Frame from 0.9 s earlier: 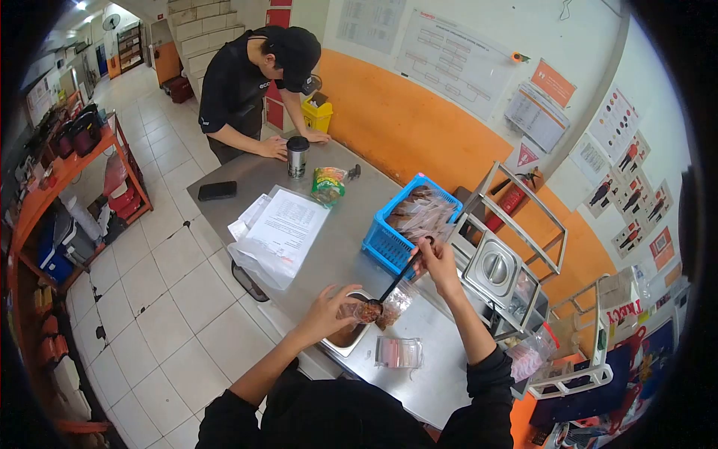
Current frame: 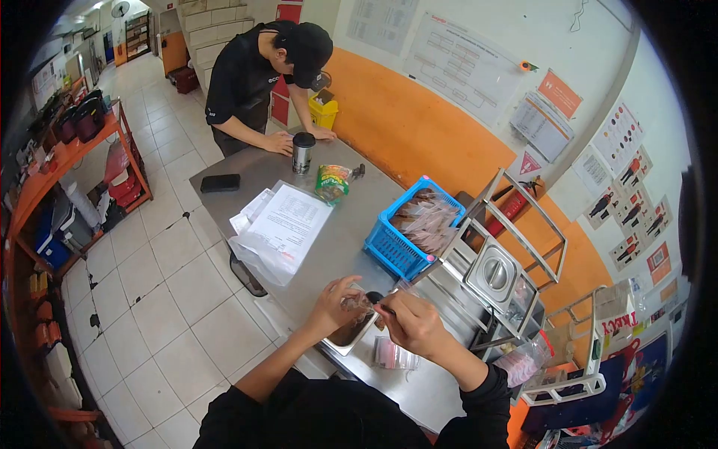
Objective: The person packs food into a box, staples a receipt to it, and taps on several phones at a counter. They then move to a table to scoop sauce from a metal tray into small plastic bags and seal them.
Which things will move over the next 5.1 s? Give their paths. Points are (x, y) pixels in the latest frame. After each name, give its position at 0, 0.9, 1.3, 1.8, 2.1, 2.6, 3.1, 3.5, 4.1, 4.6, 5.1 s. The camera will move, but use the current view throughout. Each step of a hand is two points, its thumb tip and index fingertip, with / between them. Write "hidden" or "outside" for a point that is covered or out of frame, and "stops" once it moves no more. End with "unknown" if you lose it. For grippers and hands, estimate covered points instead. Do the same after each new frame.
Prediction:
black ladle: (380, 305) (412, 300) (362, 334) (365, 348) stops
small clear plastic bag with sauce: (355, 303) (353, 306) (337, 295) (365, 307) (364, 307) (367, 310) (384, 308) (400, 306) stops
stack of empty zip bags: (395, 355) (395, 355) (395, 355) (395, 355) (395, 355) (395, 355) (395, 355) (395, 355) (398, 351) (414, 352) (414, 347)
left hand: (362, 310)/(360, 279) (356, 317)/(350, 284) (353, 305)/(341, 273) (362, 300)/(365, 288) (362, 301)/(367, 297) (368, 302)/(372, 297) (391, 297)/(393, 292) (403, 309)/(403, 288) (359, 312)/(355, 281) (399, 342)/(406, 327) (393, 330)/(393, 322)
right hand: (376, 311)/(385, 308) (468, 282)/(455, 289) (381, 317)/(378, 312) (389, 298)/(388, 295) (383, 309)/(383, 306) (383, 305)/(383, 303) (399, 300)/(398, 297) (408, 314)/(408, 313) (409, 351)/(418, 343) (425, 349)/(427, 348) (399, 339)/(412, 328)

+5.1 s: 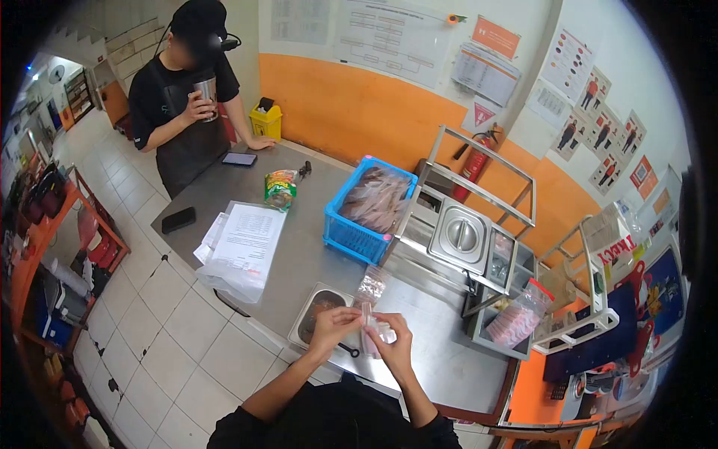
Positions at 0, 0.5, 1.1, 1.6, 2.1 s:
black ladle: (343, 347) (343, 347) (343, 347) (343, 347) (331, 324)
small empty clear plastic bag: (366, 320) (343, 327) (328, 316) (333, 327) (265, 337)
left hand: (361, 321)/(360, 313) (338, 328)/(338, 321) (324, 326)/(320, 324) (321, 339)/(322, 328) (274, 335)/(273, 323)
right hand: (369, 329)/(378, 315) (343, 334)/(344, 327) (338, 325)/(347, 327) (339, 331)/(347, 332) (332, 327)/(334, 323)

